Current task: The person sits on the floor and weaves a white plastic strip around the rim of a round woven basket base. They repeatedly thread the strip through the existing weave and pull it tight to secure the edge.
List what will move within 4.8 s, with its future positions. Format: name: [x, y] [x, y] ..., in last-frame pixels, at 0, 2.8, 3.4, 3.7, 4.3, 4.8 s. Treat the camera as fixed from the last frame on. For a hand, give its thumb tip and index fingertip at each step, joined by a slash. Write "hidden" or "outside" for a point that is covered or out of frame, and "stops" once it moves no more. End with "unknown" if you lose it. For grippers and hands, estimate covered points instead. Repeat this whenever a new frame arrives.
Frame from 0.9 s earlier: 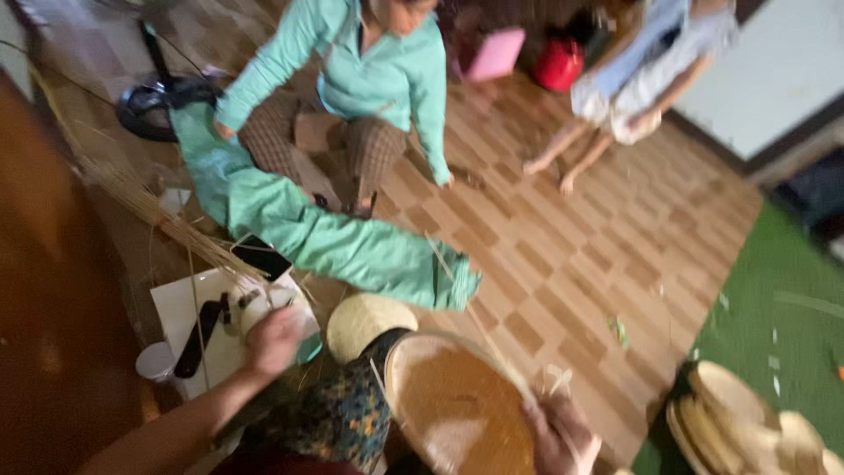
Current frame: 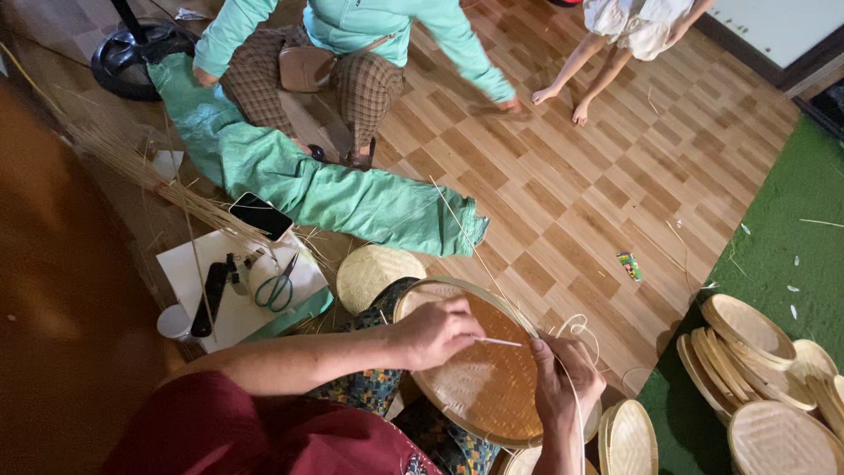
round woven bamboo tray: [475, 369] [477, 368] [499, 381] [483, 354] [493, 389] [495, 397]
white plastic strip: [501, 342] [514, 413] [513, 399] [523, 389] [558, 254] [524, 288]
left hand: [474, 342]/[475, 338] [48, 7]/[42, 9] [475, 344]/[481, 326] [509, 404]/[505, 414] [543, 319]/[536, 321] [509, 351]/[504, 334]
right hand: [535, 340]/[543, 333] [548, 387]/[557, 366] [549, 378]/[560, 361] [537, 386]/[550, 366] [522, 410]/[545, 391] [515, 431]/[549, 405]

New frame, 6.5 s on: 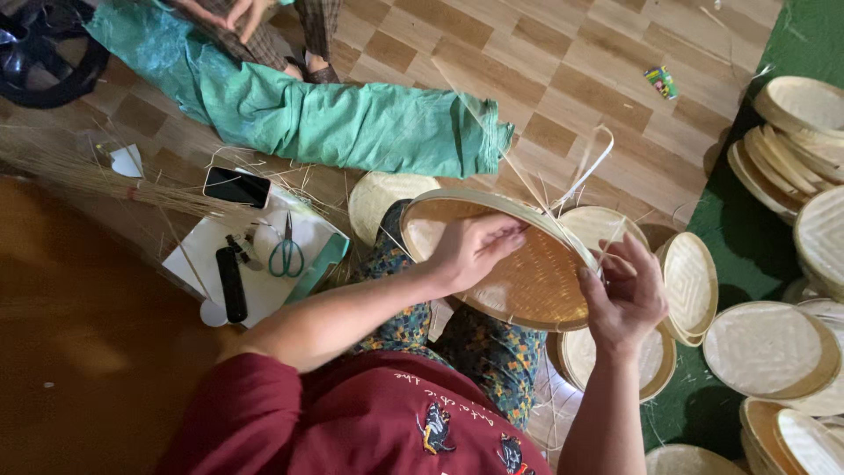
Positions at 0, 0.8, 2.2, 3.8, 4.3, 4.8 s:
round woven bamboo tray: [508, 264] [590, 246] [635, 317] hidden hidden hidden
white plastic strip: [587, 169] [504, 263] [545, 283] [467, 301] [477, 277] [721, 276]
left hand: [522, 237]/[525, 226] [286, 307]/[285, 310] [700, 333]/[706, 321] [605, 243]/[616, 229] [580, 251]/[612, 226] [602, 321]/[625, 310]
right hand: [585, 266]/[626, 233] [699, 245]/[704, 231] [732, 343]/[746, 323] unknown

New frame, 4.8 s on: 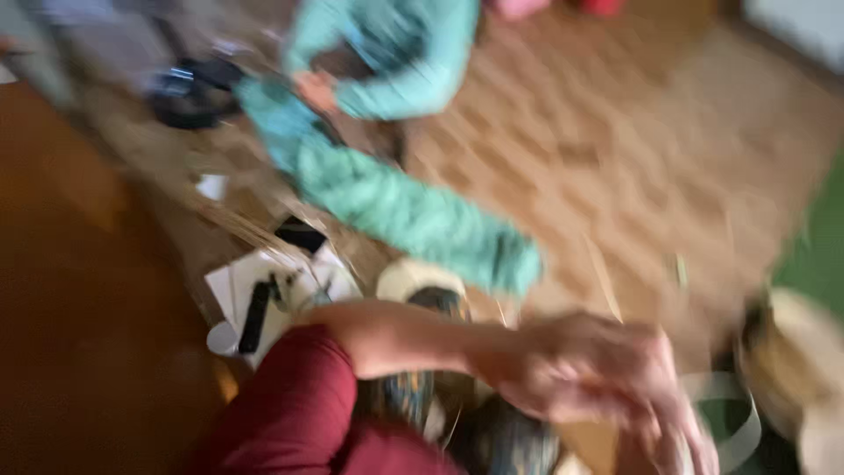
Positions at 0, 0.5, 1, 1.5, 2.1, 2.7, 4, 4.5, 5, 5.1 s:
round woven bamboo tray: hidden [560, 417] [562, 419] [551, 396] [576, 453] [578, 413] hidden hidden [639, 462] [638, 454]
white plastic strip: [738, 422] outside outside outside [529, 418] outside hidden [494, 403] [452, 460] outside
left hand: [647, 438]/[669, 429] outside outside outside [600, 417]/[591, 412] outside [646, 410]/[651, 407] [443, 351]/[452, 363] unknown

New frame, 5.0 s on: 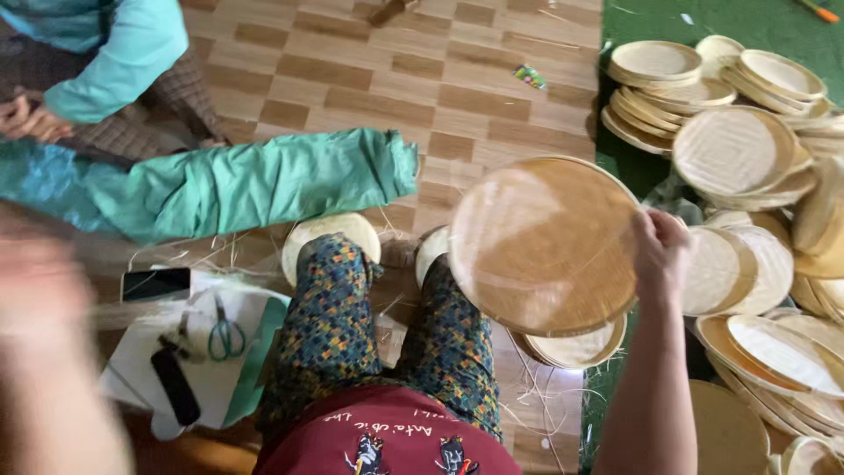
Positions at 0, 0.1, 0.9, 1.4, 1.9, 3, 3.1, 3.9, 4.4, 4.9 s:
round woven bamboo tray: [547, 245] [535, 243] [515, 252] [513, 246] [488, 264] [478, 251] stops
white plastic strip: [385, 362] [379, 380] [463, 310] [439, 300] [513, 334] [456, 292] [413, 276] [363, 218] [327, 274] [325, 244]
right hand: [640, 221]/[640, 218] [619, 211]/[625, 205] [567, 228]/[579, 216] [555, 207]/[568, 197] [511, 225]/[517, 205] [491, 213]/[501, 194] [491, 212]/[501, 193] [486, 205]/[492, 185] stops

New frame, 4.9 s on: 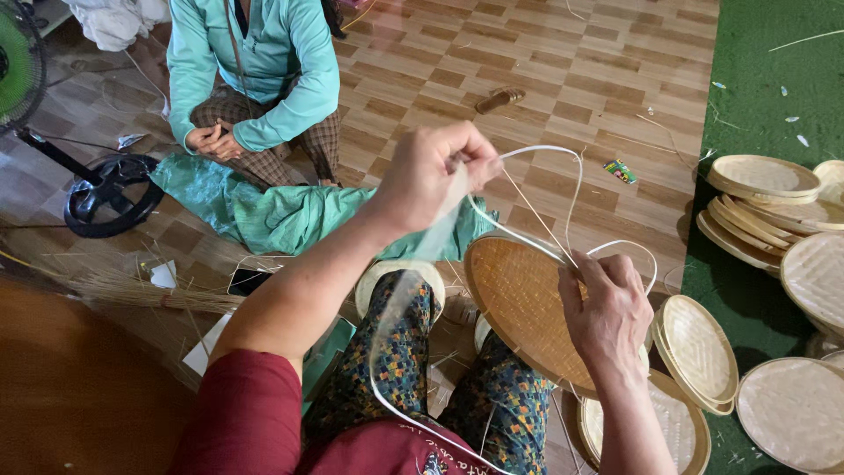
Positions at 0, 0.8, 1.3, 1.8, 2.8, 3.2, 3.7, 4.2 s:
round woven bamboo tray: [543, 314] [566, 322] [570, 325] [569, 321] [534, 324] [486, 343] [462, 357] [459, 350]
white plastic strip: [415, 270] [418, 297] [486, 355] [455, 379] [494, 199] [557, 304] [499, 317] [488, 332]
left hand: [498, 172]/[487, 182] [550, 233]/[565, 236] [548, 332]/[554, 334] [462, 346]/[483, 335] [396, 139]/[380, 133] [278, 232]/[275, 226] [494, 325]/[488, 319] [476, 358]/[466, 364]
right hand: [564, 272]/[574, 255] [597, 282]/[610, 274] [619, 301]/[633, 287] [617, 296]/[630, 284] [604, 307]/[599, 295] [541, 296]/[545, 281] [503, 323]/[509, 304] [507, 319]/[518, 312]

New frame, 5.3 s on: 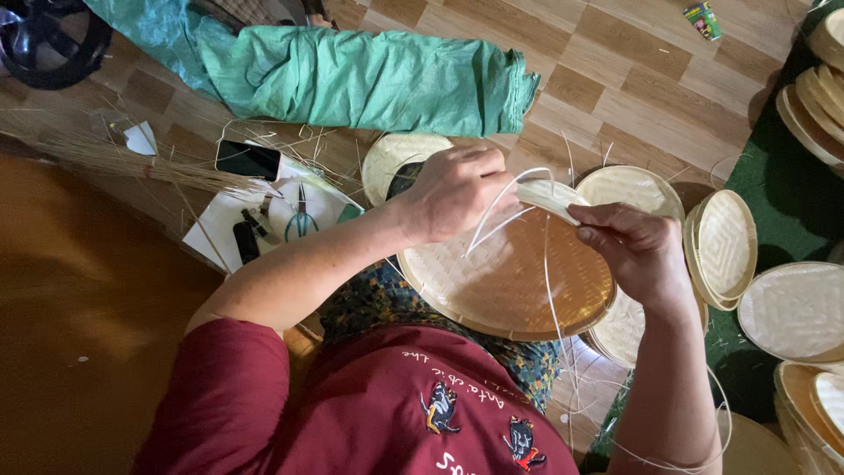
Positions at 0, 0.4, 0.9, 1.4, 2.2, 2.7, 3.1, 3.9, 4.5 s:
round woven bamboo tray: [508, 264] [505, 267] [502, 270] [499, 271] [481, 264] [479, 264] [478, 268] [477, 268] [483, 280]
white plastic strip: [494, 211] [488, 219] [492, 235] [585, 157] [605, 99] [489, 307] [450, 306] [472, 360] [448, 294]
left hand: [519, 204]/[507, 191] [519, 214]/[511, 202] [512, 235]/[511, 222] [574, 201]/[563, 203] [530, 251]/[524, 259] [518, 255]/[520, 259] [527, 251]/[528, 240] [565, 309]/[541, 330] [585, 219]/[560, 224]
right hand: [579, 233]/[576, 211] [566, 237]/[565, 212] [561, 223]/[568, 214] [563, 225]/[573, 225] [554, 234]/[541, 213] [555, 234]/[542, 212] [554, 236]/[546, 211] [555, 248]/[561, 230] [538, 255]/[553, 248]

